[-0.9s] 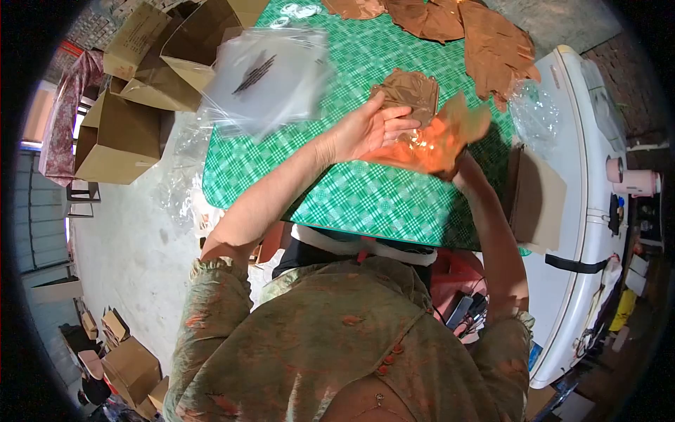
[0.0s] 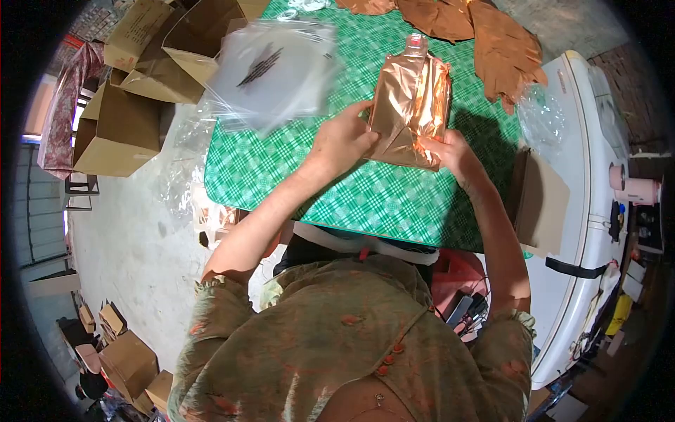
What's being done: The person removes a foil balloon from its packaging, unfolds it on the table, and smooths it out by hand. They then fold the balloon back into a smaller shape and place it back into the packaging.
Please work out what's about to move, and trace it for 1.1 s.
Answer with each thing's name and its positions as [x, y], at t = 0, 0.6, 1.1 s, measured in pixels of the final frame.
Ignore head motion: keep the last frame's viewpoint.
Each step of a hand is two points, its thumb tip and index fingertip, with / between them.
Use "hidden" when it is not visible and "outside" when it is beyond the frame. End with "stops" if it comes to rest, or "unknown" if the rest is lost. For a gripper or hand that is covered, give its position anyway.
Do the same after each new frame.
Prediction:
left hand: [372, 135]/[370, 105] [404, 149]/[419, 115] [416, 171]/[423, 124]
right hand: [420, 139]/[416, 142] [419, 138]/[413, 139] [433, 138]/[426, 132]

